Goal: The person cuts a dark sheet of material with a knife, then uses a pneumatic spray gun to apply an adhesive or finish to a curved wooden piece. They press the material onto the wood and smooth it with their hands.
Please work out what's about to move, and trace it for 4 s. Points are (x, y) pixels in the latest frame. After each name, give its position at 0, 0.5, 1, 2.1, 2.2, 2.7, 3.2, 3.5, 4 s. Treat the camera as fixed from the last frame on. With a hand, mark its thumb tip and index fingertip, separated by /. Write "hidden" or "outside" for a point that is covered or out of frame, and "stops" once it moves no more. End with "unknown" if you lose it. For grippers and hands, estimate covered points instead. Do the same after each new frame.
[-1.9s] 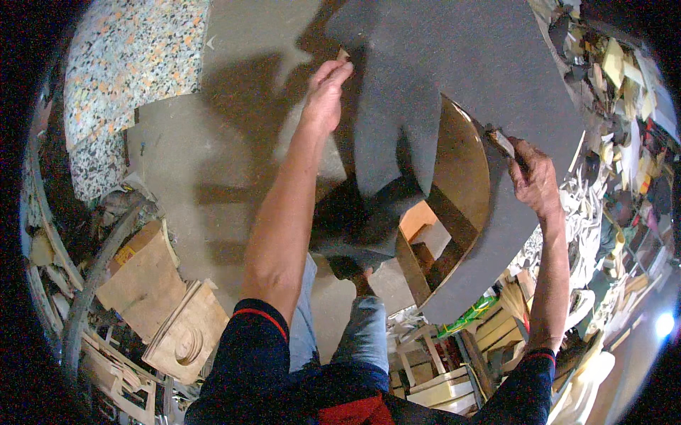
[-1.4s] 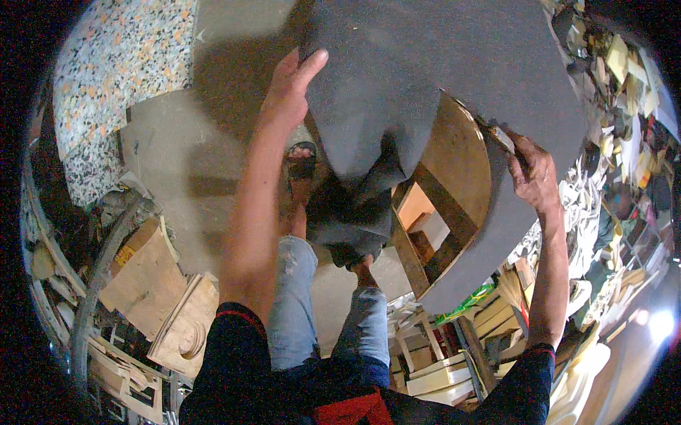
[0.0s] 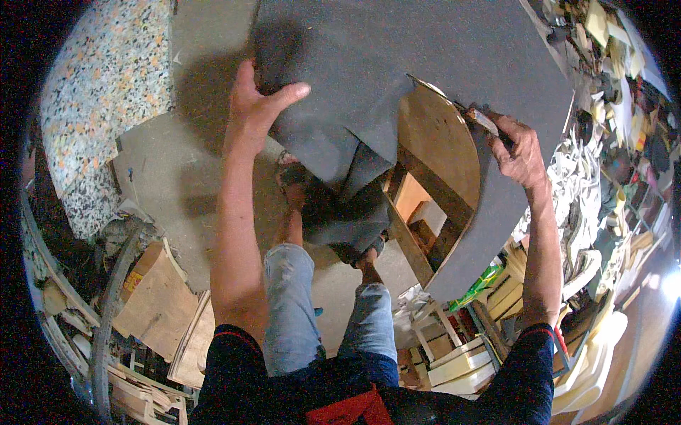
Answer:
long knife with wooden handle: (470, 112) (470, 112) (449, 97) (436, 91) (421, 81) (291, 67) (530, 89) (532, 92) (535, 97)
dark gray sheet offcut: (343, 154) (338, 157) (332, 153) (316, 162) (315, 159) (315, 169) (329, 198) (353, 234) (346, 314)
left hand: (301, 84)/(277, 66) (291, 87)/(275, 73) (292, 88)/(261, 73) (291, 89)/(259, 78) (295, 91)/(264, 78) (288, 126)/(251, 115) (280, 234)/(269, 215) (297, 266)/(295, 252) (317, 365)/(311, 341)
right hand: (497, 141)/(490, 121) (497, 139)/(491, 122) (479, 122)/(474, 102) (470, 119)/(461, 95) (457, 112)/(449, 89) (345, 103)/(332, 62) (503, 114)/(530, 110) (346, 228)/(358, 193) (313, 266)/(316, 257)

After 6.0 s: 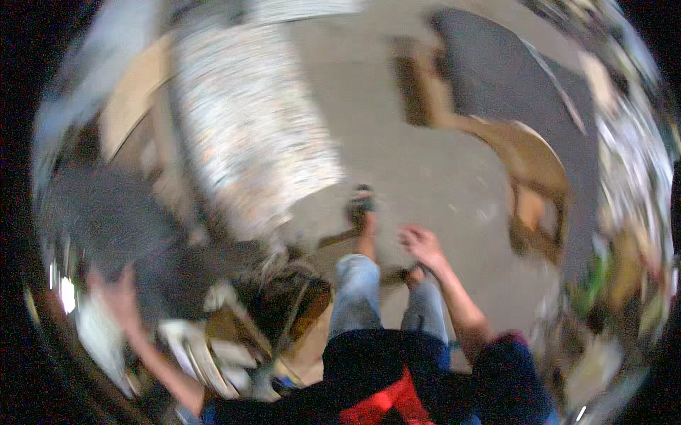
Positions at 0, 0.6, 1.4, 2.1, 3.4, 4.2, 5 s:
large dark gray sheet: (527, 90) (527, 90) (506, 104) (508, 93) (541, 133) (531, 123) (541, 132)
dark gray sheet offcut: (117, 228) (126, 216) stops
left hand: (155, 267)/(124, 249) (327, 164)/(305, 126) (467, 84)/(473, 81) (470, 54)/(468, 47) (443, 92)/(443, 86) (560, 176)/(570, 172) (565, 177)/(570, 176)
right hand: (402, 232)/(401, 230) (495, 202)/(500, 197) (527, 137)/(535, 123) (542, 125)/(544, 119) (544, 233)/(564, 240) (560, 197)/(570, 194) (548, 188)/(571, 184)

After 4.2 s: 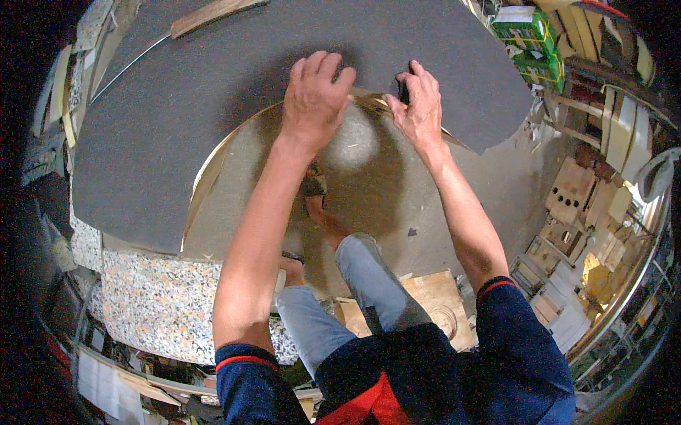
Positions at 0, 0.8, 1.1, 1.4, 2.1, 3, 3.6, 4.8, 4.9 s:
long knife with wooden handle: (174, 32) (174, 32) (174, 32) (174, 32) (195, 21) (195, 32) (166, 30) stops
large dark gray sheet: (250, 69) (275, 61) (264, 59) (207, 53) stops
left hand: (344, 96)/(350, 72) (356, 83)/(360, 72) (356, 86)/(362, 77) (254, 141)/(249, 126) (242, 323)/(241, 323) (112, 295)/(115, 293) unknown
right hand: (388, 99)/(401, 78) (355, 117)/(384, 68) (357, 127)/(376, 71) (333, 126)/(354, 65) (278, 13)/outside (198, 92)/(234, 74) (125, 135)/(137, 127) unknown

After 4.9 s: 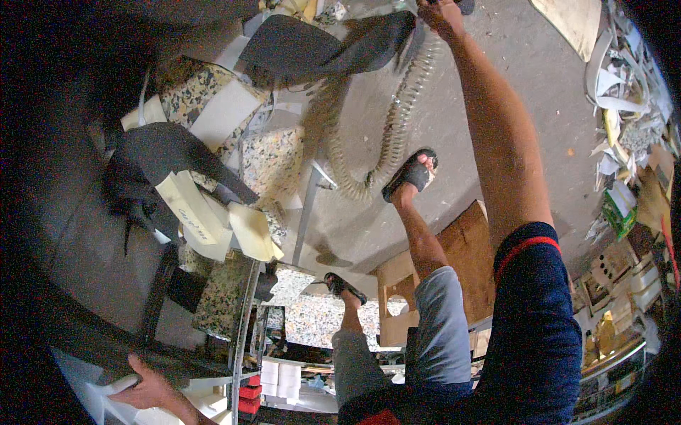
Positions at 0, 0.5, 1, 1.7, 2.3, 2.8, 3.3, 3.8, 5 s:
metal spray gun with coiled hose: (438, 5) (426, 233) (366, 384) (369, 386) (372, 421) (377, 417) (392, 402) (428, 374) (464, 350)
left hand: (123, 344)/(101, 385) (117, 304)/(77, 340) (268, 304)/(242, 299) (332, 337)/(334, 327) (246, 311)/(244, 306) (278, 311)/(270, 302) (344, 345)/(340, 337) (416, 347)/(411, 344) (433, 347)/(423, 344)
right hand: (411, 4)/outside (429, 246)/(436, 224) (358, 394)/(364, 383) (350, 393)/(361, 386) (368, 410)/(374, 407) (377, 409)/(374, 407) (391, 404)/(392, 403) (425, 376)/(430, 372) (460, 346)/(466, 343)

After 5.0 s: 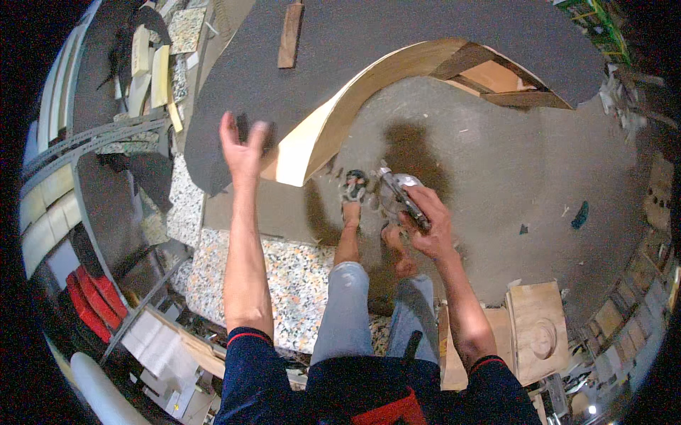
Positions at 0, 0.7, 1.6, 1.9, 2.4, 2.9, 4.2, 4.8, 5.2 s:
large dark gray sheet: (325, 37) (280, 55) (325, 29) (330, 29) (297, 54) (273, 69) (257, 98) (247, 102) (260, 88)
metal spray gun with coiled hose: (402, 197) (355, 158) (364, 126) (385, 102) (383, 98) (339, 146) (303, 248) (243, 225) (256, 226)
left hand: (253, 121)/(230, 111) (263, 90)/(255, 91) (252, 98)/(254, 88) (251, 104)/(251, 97) (256, 105)/(253, 102) (261, 108)/(252, 109) (213, 160)/(208, 159) (200, 159)/(198, 154) (206, 168)/(203, 162)
right hand: (402, 218)/(408, 187) (365, 169)/(372, 152) (362, 136)/(374, 123) (379, 105)/(393, 101) (385, 110)/(398, 105) (350, 167)/(356, 147) (321, 248)/(330, 239) (251, 225)/(260, 217) (284, 218)/(295, 209)

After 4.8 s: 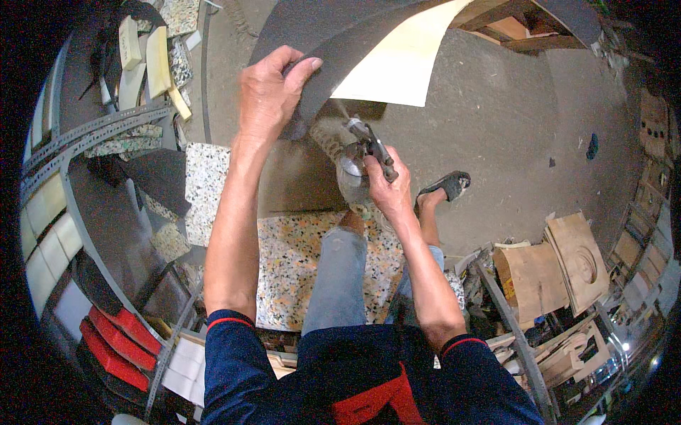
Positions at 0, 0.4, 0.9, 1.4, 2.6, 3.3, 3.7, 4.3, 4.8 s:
large dark gray sheet: (335, 27) (365, 4) (385, 8) (363, 52) (354, 99) (388, 15) outside outside outside
metal spray gun with coiled hose: (364, 157) (429, 130) (470, 147) (414, 168) (303, 184) (311, 147) hidden hidden hidden
left hand: (317, 63)/(302, 64) (328, 73)/(313, 72) (371, 117)/(360, 113) (391, 130)/(383, 124) (413, 153)/(405, 148) (393, 153)/(389, 145) (383, 163)/(382, 154) outside outside
right hand: (365, 160)/(371, 152) (428, 134)/(430, 126) (459, 149)/(463, 141) (419, 187)/(421, 167) (321, 188)/(323, 185) (439, 104)/(427, 118) (432, 7)/(427, 17) (443, 1)/(443, 11) (446, 5)/(452, 20)

